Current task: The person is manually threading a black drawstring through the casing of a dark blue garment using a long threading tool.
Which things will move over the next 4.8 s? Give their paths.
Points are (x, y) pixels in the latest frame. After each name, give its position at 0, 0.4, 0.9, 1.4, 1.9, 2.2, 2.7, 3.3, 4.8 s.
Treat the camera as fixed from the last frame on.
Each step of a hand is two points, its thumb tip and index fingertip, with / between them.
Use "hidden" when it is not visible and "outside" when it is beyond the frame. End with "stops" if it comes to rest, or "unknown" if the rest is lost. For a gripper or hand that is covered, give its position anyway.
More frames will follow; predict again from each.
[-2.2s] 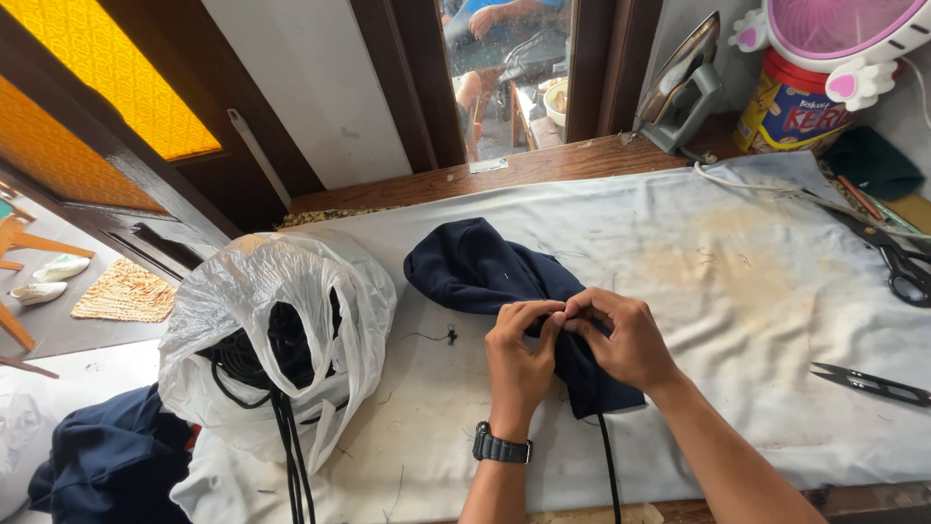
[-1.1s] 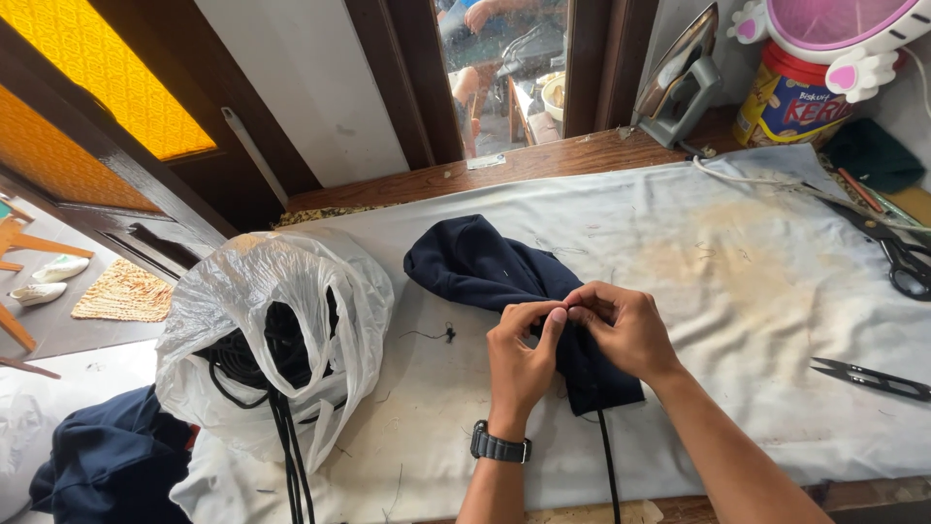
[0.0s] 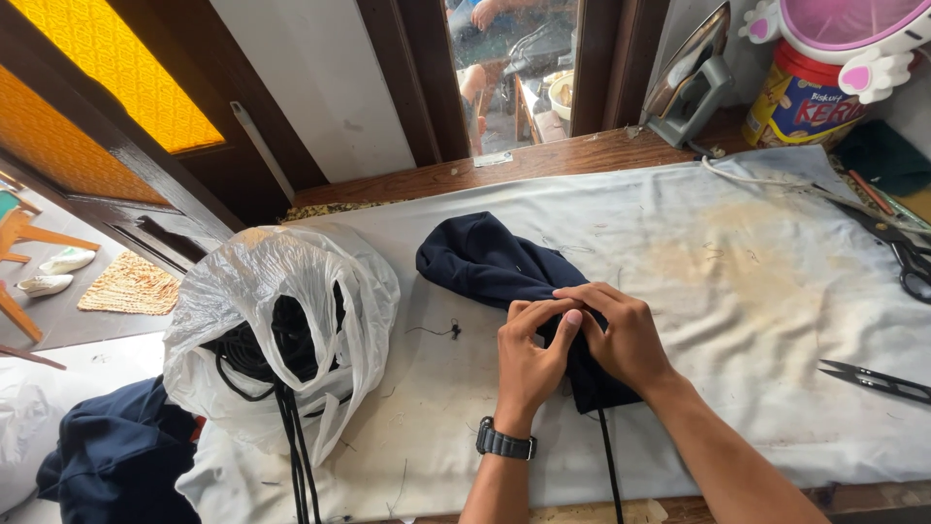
left hand: (580, 311)/(581, 302) (578, 311)/(561, 294) (575, 314)/(571, 289) (568, 312)/(563, 297) (565, 313)/(568, 309) (564, 308)/(567, 296) (560, 309)/(558, 309) (566, 308)/(561, 303) (579, 323)/(568, 311)
right hand: (571, 311)/(556, 296) (574, 302)/(562, 298) (587, 301)/(581, 288) (576, 308)/(573, 296) (573, 315)/(574, 306) (574, 310)/(574, 306) (575, 311)/(561, 311) (579, 310)/(572, 293) (574, 305)/(566, 305)

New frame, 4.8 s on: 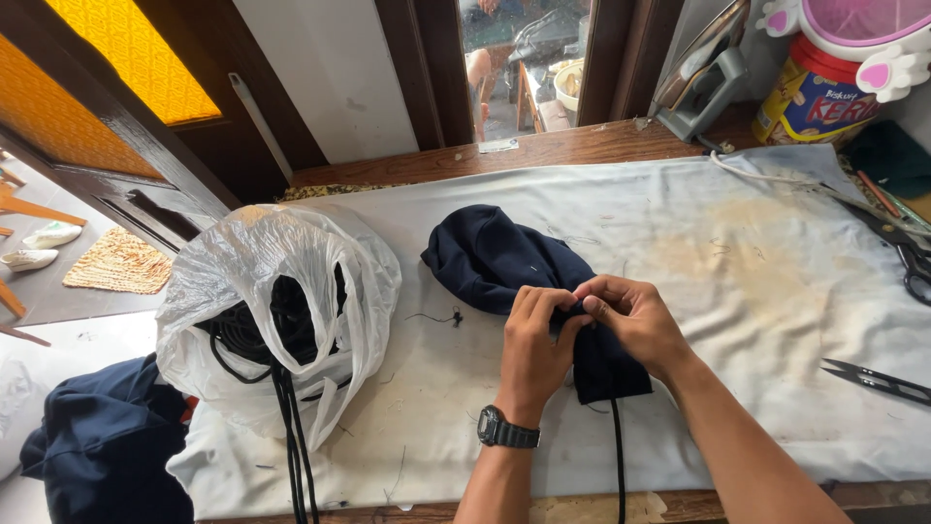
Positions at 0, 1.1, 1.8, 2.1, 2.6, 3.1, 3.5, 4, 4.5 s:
left hand: (587, 314)/(577, 302) (570, 293)/(572, 293) (560, 300)/(574, 302) (566, 301)/(578, 304) (570, 300)/(568, 280) (563, 294)/(565, 293) (564, 297)/(567, 292) stops
right hand: (581, 296)/(573, 295) (565, 313)/(569, 301) (575, 318)/(573, 303) (577, 320)/(578, 301) (579, 317)/(580, 293) (574, 315)/(568, 284) stops

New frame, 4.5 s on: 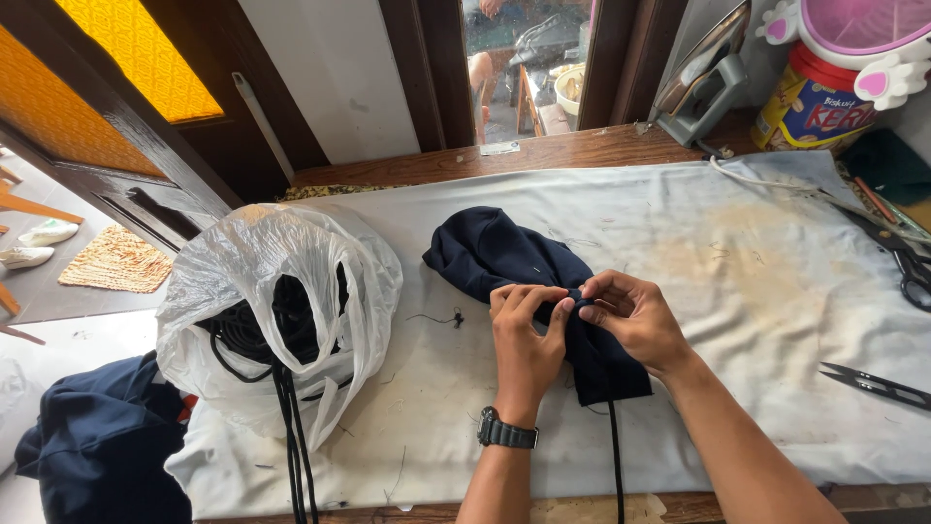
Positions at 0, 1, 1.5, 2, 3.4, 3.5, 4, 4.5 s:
left hand: (572, 299)/(571, 294) (571, 302)/(575, 305) (577, 302)/(564, 297) (556, 289)/(537, 293) (593, 309)/(588, 304) (595, 311)/(586, 305) (569, 297)/(568, 293) (574, 306)/(578, 302)

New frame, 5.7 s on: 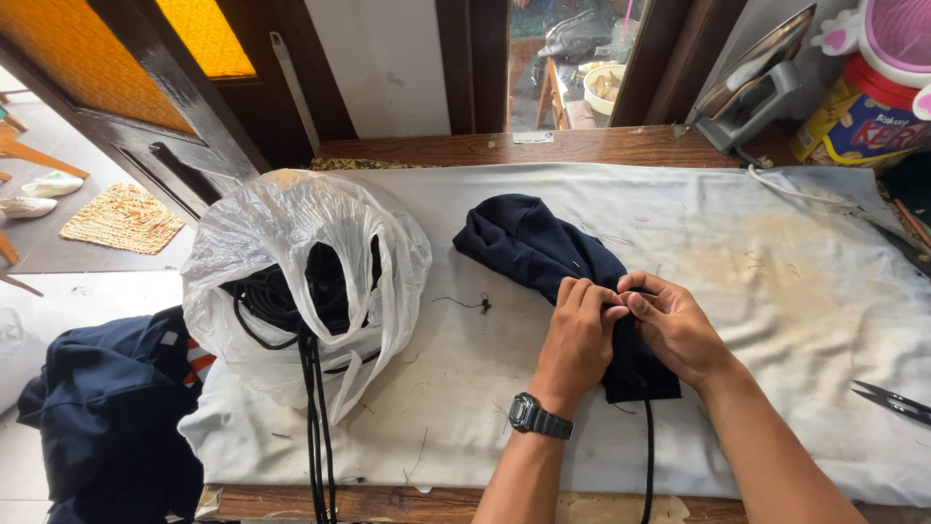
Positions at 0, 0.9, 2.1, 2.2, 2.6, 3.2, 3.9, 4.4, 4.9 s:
dark blue garment: (556, 269) (575, 275) (572, 271) (573, 275) (570, 277) (570, 281) (553, 302) (573, 316) (571, 314)
black drawstring: (650, 454) (634, 454) (658, 436) (658, 437) (664, 439) (661, 443) (649, 445) (613, 479) (611, 480)
left hand: (624, 307)/(615, 309) (573, 281)/(567, 288) (569, 282)/(576, 289) (555, 277)/(564, 284) (549, 278)/(560, 278) (544, 278)/(554, 272) (455, 276)/(466, 269) (584, 288)/(594, 288) (542, 278)/(553, 273)
right hand: (626, 296)/(620, 287) (606, 314)/(599, 323) (620, 294)/(621, 323) (617, 297)/(623, 329) (610, 321)/(613, 347) (607, 329)/(605, 349) (614, 438)/(616, 444) (585, 336)/(585, 326) (598, 358)/(601, 374)

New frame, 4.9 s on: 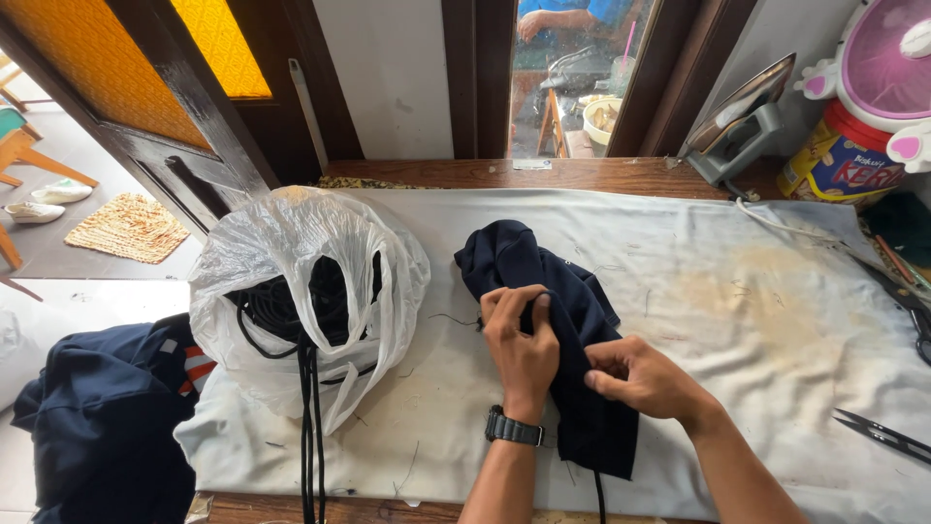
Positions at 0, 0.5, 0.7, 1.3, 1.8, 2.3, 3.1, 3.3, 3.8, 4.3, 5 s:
dark blue garment: (564, 332) (565, 329) (562, 330) (573, 341) (576, 337) (579, 337) (579, 337) (581, 338) (589, 335) (587, 333) (584, 319)
left hand: (537, 296)/(548, 292) (513, 299)/(525, 292) (505, 300)/(514, 292) (597, 314)/(599, 306) (610, 318)/(601, 320) (603, 320)/(607, 328) (611, 319)/(618, 310) (611, 320)/(615, 316) (604, 314)/(614, 318) (594, 309)/(602, 314) (613, 326)/(616, 311)
right hand: (590, 377)/(593, 393) (595, 429)/(621, 422) (590, 429)/(611, 424) (610, 320)/(604, 299) (604, 332)/(606, 314) (601, 327)/(598, 307) (600, 325)/(607, 309) (599, 322)/(594, 311) (596, 322)/(582, 317) (594, 321)/(592, 311) (599, 309)/(594, 308)

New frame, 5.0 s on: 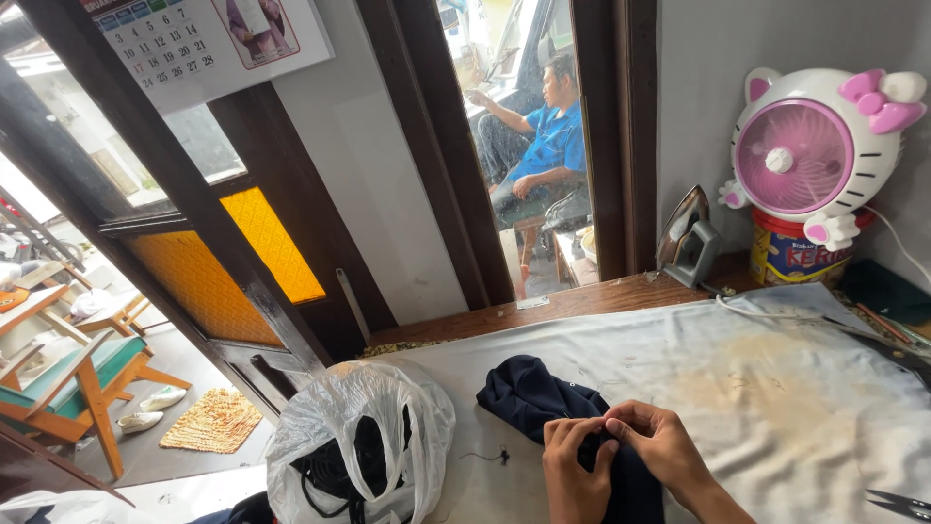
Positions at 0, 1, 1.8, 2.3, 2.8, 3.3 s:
left hand: (609, 438)/(607, 424) (598, 433)/(603, 429) (612, 443)/(611, 429) (586, 427)/(598, 435) (588, 431)/(590, 426) (599, 435)/(601, 434)

